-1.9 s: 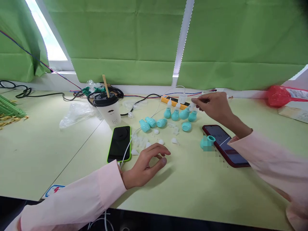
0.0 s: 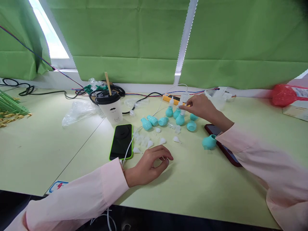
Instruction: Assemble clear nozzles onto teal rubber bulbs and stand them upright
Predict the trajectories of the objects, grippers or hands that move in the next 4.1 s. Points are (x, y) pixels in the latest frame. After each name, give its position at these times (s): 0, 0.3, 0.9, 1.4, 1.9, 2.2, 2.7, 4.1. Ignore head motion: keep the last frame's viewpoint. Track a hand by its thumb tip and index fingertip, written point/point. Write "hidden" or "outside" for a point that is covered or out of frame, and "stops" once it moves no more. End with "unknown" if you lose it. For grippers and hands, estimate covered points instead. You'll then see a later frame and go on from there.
clear plastic nozzle connector: hidden hidden hidden (147, 130) (151, 135) (156, 140) (167, 157) (170, 157)
left hand: (168, 160)/(175, 163) (168, 161)/(174, 162) (166, 152)/(167, 140) (148, 132)/(145, 125) (156, 138)/(155, 131) (163, 144)/(162, 137) (173, 162)/(174, 155) (173, 162)/(177, 151)
right hand: (181, 106)/(190, 110) (185, 121)/(180, 121) (172, 139)/(170, 136) (159, 138)/(156, 134) (159, 140)/(159, 140) (166, 146)/(165, 147) (177, 157)/(176, 154) (178, 155)/(173, 152)

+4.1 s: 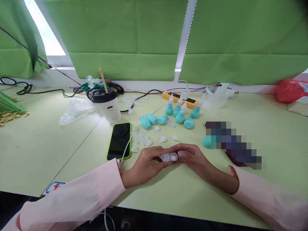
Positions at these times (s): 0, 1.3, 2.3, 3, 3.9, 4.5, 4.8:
teal rubber bulb: (209, 141) (209, 141) (203, 143) (194, 161) (189, 163) (184, 161) (184, 158)
clear plastic nozzle connector: (168, 157) (169, 164) (165, 159) (170, 160) (168, 163) (168, 163) (168, 159)
left hand: (172, 162)/(176, 151) (174, 170)/(178, 161) (170, 167)/(168, 160) (174, 165)/(173, 161) (174, 169)/(173, 162) (170, 167)/(171, 159) (170, 165)/(171, 155)
right hand: (177, 155)/(172, 152) (173, 164)/(173, 164) (201, 150)/(205, 142) (187, 160)/(186, 163) (183, 159)/(181, 163) (178, 154)/(183, 163) (178, 152)/(181, 159)

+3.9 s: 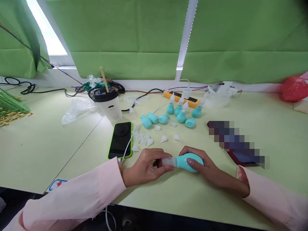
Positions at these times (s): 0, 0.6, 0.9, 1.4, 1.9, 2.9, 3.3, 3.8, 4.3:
teal rubber bulb: (190, 162) (185, 160) (185, 157) (186, 160) (183, 156) (157, 157) (157, 159) stops
clear plastic nozzle connector: (169, 162) (169, 162) (169, 158) (167, 156) (165, 151) (170, 156) (170, 157) stops
translucent white nozzle tip: (177, 137) (177, 137) (177, 137) (177, 137) (177, 137) (181, 151) (179, 156) (180, 156) (179, 159)
left hand: (175, 168)/(174, 161) (171, 167)/(172, 158) (171, 164)/(172, 155) (171, 163)/(170, 153) (171, 159)/(168, 142) (172, 159)/(169, 154) (173, 161)/(171, 156) (173, 162)/(172, 157) (173, 162)/(173, 159)
right hand: (184, 159)/(182, 162) (179, 153)/(184, 163) (180, 151)/(182, 159) (183, 167)/(178, 153) (179, 168)/(176, 148) (185, 156)/(181, 150) (185, 158)/(182, 157) (182, 160)/(178, 157) (183, 164)/(176, 160)

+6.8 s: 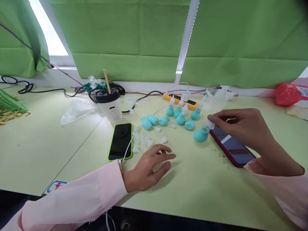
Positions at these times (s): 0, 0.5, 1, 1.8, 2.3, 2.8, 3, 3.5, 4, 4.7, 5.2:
teal rubber bulb: (201, 135) (204, 125) stops
clear plastic nozzle connector: (208, 127) (207, 119) stops
clear plastic nozzle connector: (172, 126) (172, 126) (172, 126) (177, 145) (182, 161) (181, 163) (181, 163) (181, 163) (181, 163) (183, 160) (182, 161)
translucent white nozzle tip: (211, 123) (210, 115) stops
left hand: (168, 163)/(177, 157) (168, 166)/(174, 164) (170, 168)/(172, 166) (153, 146)/(164, 140) (159, 142)/(160, 146) (176, 159)/(177, 159) (176, 161)/(179, 163) (176, 161)/(180, 163) (176, 161)/(179, 164) (176, 164)/(183, 159) (175, 168)/(183, 157)
right hand: (210, 119)/(210, 122) (209, 111)/(212, 106) (173, 138)/(166, 128) (179, 143)/(175, 145) (179, 168)/(175, 158) (179, 171)/(178, 161) (179, 171)/(177, 161) (178, 172)/(178, 163) (179, 172)/(180, 163) (181, 169)/(183, 161) (181, 168)/(184, 160)

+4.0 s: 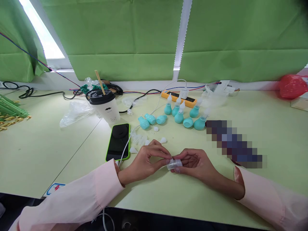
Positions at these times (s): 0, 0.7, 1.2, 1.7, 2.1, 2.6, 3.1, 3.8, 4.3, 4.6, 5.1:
teal rubber bulb: (188, 123) (188, 123) (188, 123) (188, 123) (187, 122) (181, 132) (183, 145) (183, 149) (182, 150) (182, 152) (182, 155)
clear plastic nozzle connector: (174, 165) (177, 162) (175, 162) (169, 156) (167, 156) (166, 149) (163, 148) (164, 149) (163, 149) (164, 150) (165, 154)
left hand: (171, 161)/(175, 164) (171, 165)/(179, 159) (171, 168)/(178, 157) (168, 162)/(170, 153) (165, 161)/(169, 149) (166, 156)/(165, 144) (166, 155)/(166, 143) (164, 156)/(164, 148) (165, 155)/(164, 147) (165, 156)/(166, 145) (165, 160)/(168, 150)
right hand: (175, 173)/(176, 163) (177, 169)/(179, 161) (177, 169)/(180, 160) (183, 142)/(179, 132) (198, 129)/(183, 124) (184, 138)/(179, 129) (191, 149)/(186, 137) (193, 157)/(188, 144) (194, 156)/(187, 150) (190, 160)/(185, 146) (192, 162)/(182, 148)

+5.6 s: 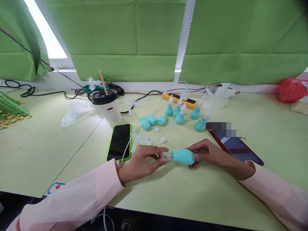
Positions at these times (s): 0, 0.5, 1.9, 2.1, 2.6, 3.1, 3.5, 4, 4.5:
teal rubber bulb: (184, 157) (191, 142) (190, 145) (195, 153) (195, 162) (193, 163) (193, 162) (184, 165) (191, 133)
clear plastic nozzle connector: (167, 156) (178, 142) (174, 147) (177, 153) (178, 158) (176, 160) (176, 160) (174, 160) (191, 123)
translucent white nozzle tip: (163, 140) hidden (166, 149) (169, 154) (169, 158) (169, 159) (169, 159) (169, 156) (191, 115)
left hand: (167, 162)/(169, 150) (162, 147)/(166, 138) (167, 153)/(168, 147) (169, 157)/(171, 151) (171, 163)/(172, 157) (171, 165)/(172, 163) (171, 164)/(171, 159) (170, 160)/(172, 154) (151, 136)/(153, 133)
right hand: (192, 159)/(181, 153) (197, 137)/(194, 142) (195, 146)/(186, 137) (186, 159)/(185, 150) (184, 166)/(181, 157) (182, 168)/(178, 158) (180, 167)/(178, 158) (176, 168)/(173, 157) (191, 129)/(195, 114)

